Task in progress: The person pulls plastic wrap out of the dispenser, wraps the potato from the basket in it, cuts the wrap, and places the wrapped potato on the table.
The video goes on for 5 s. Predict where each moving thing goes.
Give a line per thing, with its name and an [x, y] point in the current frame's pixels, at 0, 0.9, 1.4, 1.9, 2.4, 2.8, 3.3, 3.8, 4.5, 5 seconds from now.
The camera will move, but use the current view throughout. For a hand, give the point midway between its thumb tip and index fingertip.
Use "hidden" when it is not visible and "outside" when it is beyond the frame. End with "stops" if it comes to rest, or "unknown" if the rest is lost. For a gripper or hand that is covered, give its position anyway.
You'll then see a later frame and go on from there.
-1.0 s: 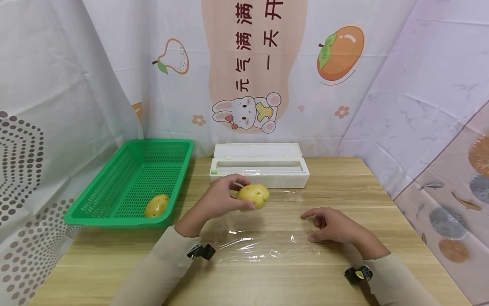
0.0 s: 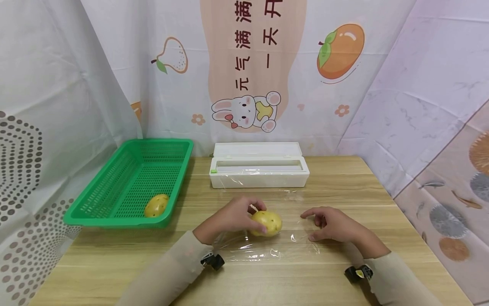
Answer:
left hand: [266, 225] [265, 227] [264, 224] [263, 223] [263, 222] [259, 220] [240, 229] [230, 244] [222, 260] [219, 261]

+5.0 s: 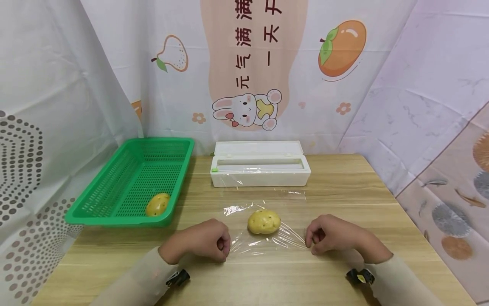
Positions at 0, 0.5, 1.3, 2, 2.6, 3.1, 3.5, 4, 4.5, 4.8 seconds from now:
clear plastic wrap sheet: [265, 224] [265, 223] [265, 213] stops
left hand: [220, 260] [221, 253] [222, 231] [225, 221] [225, 216] [225, 223] [222, 230] [221, 232] [221, 222] [224, 220]
right hand: [311, 253] [311, 249] [312, 232] [310, 226] [307, 219] [307, 224] [310, 233] [310, 235] [307, 224] [306, 221]

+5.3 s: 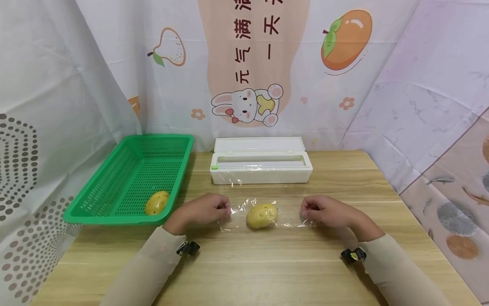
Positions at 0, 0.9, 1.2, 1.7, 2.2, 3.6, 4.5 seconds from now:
right hand: [303, 218] [301, 216] [300, 217] [303, 217] [307, 218] [307, 211] [265, 214]

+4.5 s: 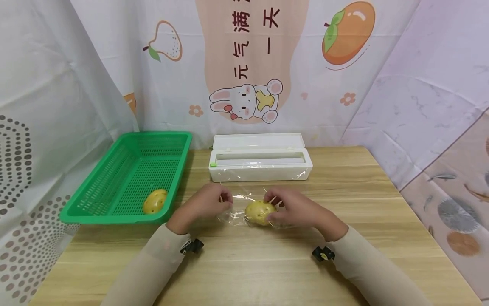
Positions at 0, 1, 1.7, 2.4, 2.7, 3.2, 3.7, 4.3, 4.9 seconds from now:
left hand: [228, 208] [250, 219] [251, 218] [251, 216] [251, 215] [252, 215] [252, 217] [255, 213] [254, 212]
right hand: [264, 213] [268, 212] [274, 224] [271, 219] [271, 218] [269, 218] [270, 214] stops

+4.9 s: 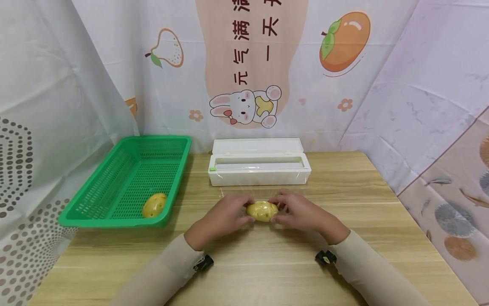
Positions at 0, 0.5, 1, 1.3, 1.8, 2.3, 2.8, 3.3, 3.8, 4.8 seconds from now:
yellow potato: [262, 211] [262, 207] [260, 202] [259, 200] stops
clear plastic wrap sheet: [261, 201] [261, 198] [260, 192] [260, 190] [258, 189] [258, 190] [258, 189] [258, 189] [259, 190] [255, 191]
left hand: [253, 216] [254, 210] [250, 202] [250, 200] [248, 199] [248, 197] [249, 197] [248, 197] [247, 196] [237, 184]
right hand: [268, 214] [268, 209] [268, 202] [267, 199] [268, 201] [271, 199] [271, 198] [273, 194] [275, 195] [274, 190]

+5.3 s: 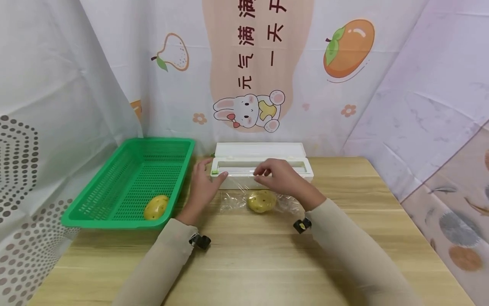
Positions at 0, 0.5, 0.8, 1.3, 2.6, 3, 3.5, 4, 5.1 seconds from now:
small green slide cutter: [215, 173] [215, 173] [215, 172] hidden hidden hidden [223, 172] [231, 172] [251, 172]
right hand: [252, 179] [223, 171] [214, 171] [210, 173] [213, 172] [216, 173] [220, 172] [227, 173] [248, 172]

